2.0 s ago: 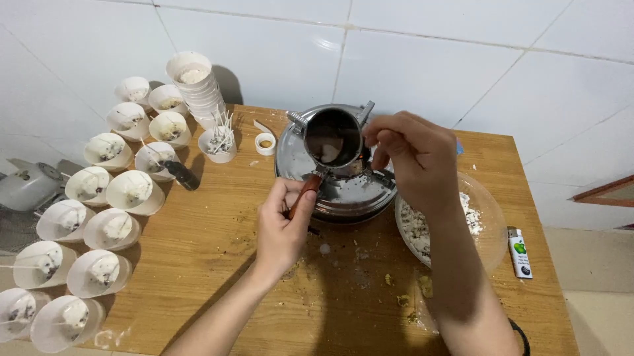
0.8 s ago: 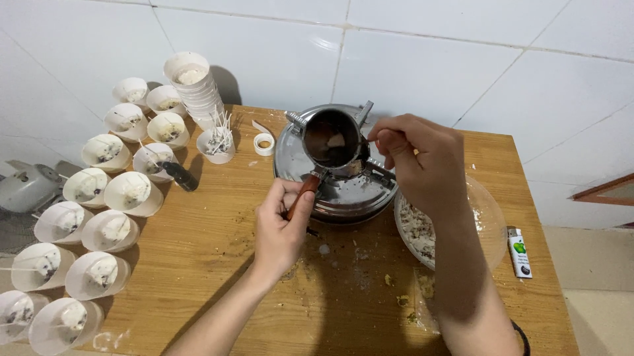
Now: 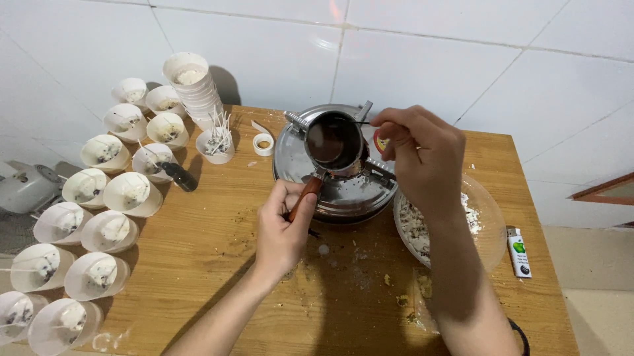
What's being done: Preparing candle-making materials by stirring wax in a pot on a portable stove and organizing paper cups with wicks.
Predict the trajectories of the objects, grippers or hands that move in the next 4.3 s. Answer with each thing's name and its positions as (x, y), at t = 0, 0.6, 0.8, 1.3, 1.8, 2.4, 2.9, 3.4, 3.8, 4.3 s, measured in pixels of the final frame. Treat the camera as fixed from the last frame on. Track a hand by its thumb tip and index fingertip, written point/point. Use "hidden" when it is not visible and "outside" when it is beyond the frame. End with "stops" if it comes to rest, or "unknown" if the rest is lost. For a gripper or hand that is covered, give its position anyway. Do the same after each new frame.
thin metal spoon: (361, 123) (362, 140) (358, 133) (367, 132) (353, 150) (358, 143) (362, 127) (366, 140) (360, 132) (356, 122)
right hand: (391, 115)/(374, 122) (379, 125)/(370, 132) (373, 125)/(360, 131) (390, 116)/(376, 127) (375, 133)/(365, 147) (379, 130)/(365, 143) (388, 119)/(371, 128) (386, 125)/(376, 134) (382, 123)/(366, 130) (386, 120)/(372, 123)

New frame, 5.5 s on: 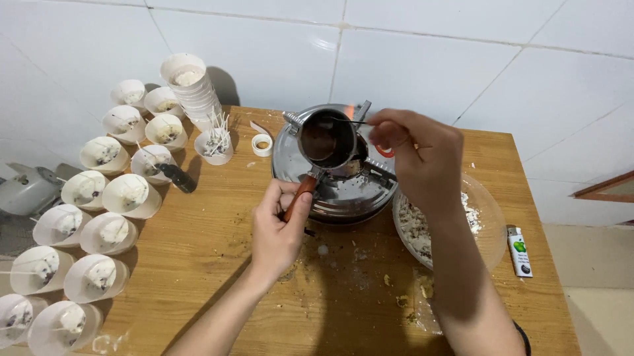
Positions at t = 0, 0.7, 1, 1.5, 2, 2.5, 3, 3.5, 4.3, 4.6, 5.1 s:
thin metal spoon: (355, 122) (363, 124) (365, 133) (359, 126) (361, 125) (345, 147) (347, 152) (345, 145) (356, 130) (346, 141) (342, 152)
left hand: (305, 194)/(308, 195) (302, 192)/(305, 194) (290, 186)/(295, 186) (289, 189)/(294, 189) (290, 189)/(294, 189) (293, 190)/(297, 190) (292, 191)/(298, 191) (293, 190)/(294, 189) (300, 193)/(301, 192) (299, 188)/(298, 190) (294, 189)/(294, 191)
right hand: (383, 119)/(367, 123) (385, 123)/(373, 129) (386, 120)/(373, 134) (381, 120)/(367, 121) (382, 121)/(371, 122) (364, 132)/(349, 137) (362, 136)/(356, 141) (350, 147)/(346, 144) (377, 132)/(367, 126) (363, 140)/(359, 140) (364, 145)/(359, 153)

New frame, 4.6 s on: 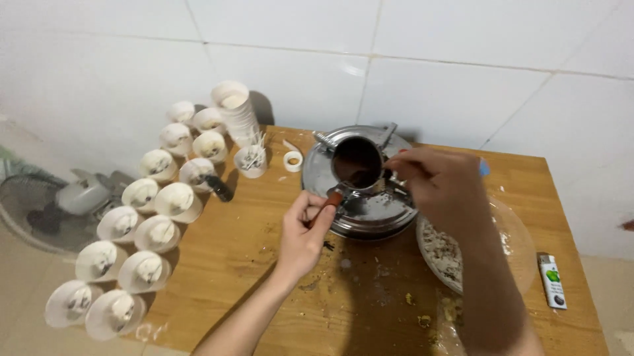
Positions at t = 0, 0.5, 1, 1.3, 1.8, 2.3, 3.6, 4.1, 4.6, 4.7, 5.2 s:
thin metal spoon: (379, 166) (375, 176) (376, 153) (382, 155) (381, 171) (379, 158) (380, 170) (378, 172) (376, 176) (383, 164) (375, 175)
right hand: (395, 165)/(391, 166) (397, 170)/(392, 178) (396, 156)/(390, 160) (402, 153)/(392, 159) (396, 158)/(389, 168) (399, 155)/(391, 161) (394, 160)/(387, 168) (392, 160)/(387, 168) (396, 162)/(387, 170) (402, 155)/(392, 164) (398, 159)/(387, 170)

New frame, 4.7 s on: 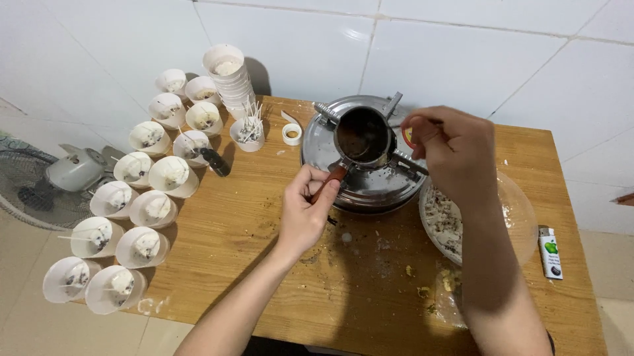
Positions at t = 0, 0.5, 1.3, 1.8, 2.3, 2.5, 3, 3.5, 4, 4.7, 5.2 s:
small metal pot with wooden handle: (363, 139) (360, 138) (361, 137) (363, 138) (361, 136) (361, 136) (361, 134) (352, 125) (358, 129) (356, 129) (361, 132)
thin metal spoon: (393, 127) (384, 139) (392, 124) (389, 122) (389, 129) (382, 143) (388, 114) (385, 130) (402, 110) (397, 130) (395, 122)
right hand: (414, 116)/(403, 127) (410, 120)/(398, 133) (410, 115)/(399, 125) (406, 118)/(396, 128) (407, 122)/(396, 128) (404, 130)/(393, 139) (414, 111)/(400, 122) (421, 109)/(404, 122) (463, 91)/(437, 105) (428, 107)/(412, 126) (441, 100)/(424, 111)

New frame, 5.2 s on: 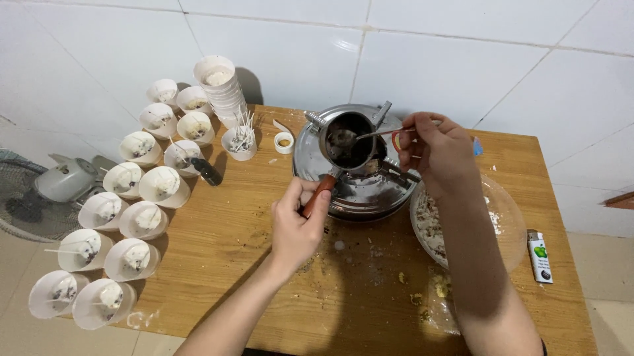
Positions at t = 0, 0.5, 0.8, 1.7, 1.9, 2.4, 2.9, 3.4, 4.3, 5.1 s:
thin metal spoon: (380, 133) (394, 120) (394, 125) (376, 135) (381, 126) (382, 123) (378, 140) (394, 116) (376, 130) (378, 131)
right hand: (425, 110)/(409, 121) (450, 101)/(428, 113) (440, 104)/(419, 119) (416, 112)/(400, 123) (428, 106)/(410, 115) (416, 114)/(399, 128) (414, 116)/(399, 128) (451, 100)/(428, 114) (426, 108)/(410, 120) (397, 118)/(386, 137)

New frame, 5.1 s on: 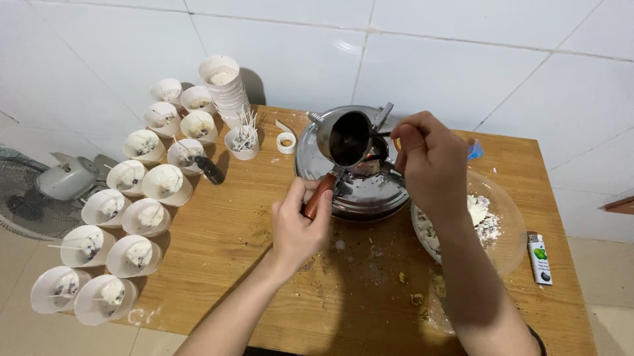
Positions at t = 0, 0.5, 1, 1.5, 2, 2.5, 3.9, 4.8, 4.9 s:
thin metal spoon: (382, 134) (381, 134) (389, 126) (374, 141) (393, 121) (377, 145) (373, 142) (379, 135) (386, 140)
right hand: (401, 122)/(390, 141) (425, 115)/(410, 126) (415, 119)/(403, 133) (410, 121)/(398, 131) (441, 111)/(416, 125) (412, 123)/(400, 136) (405, 122)/(395, 134) (391, 128)/(387, 144) (412, 122)/(396, 144)

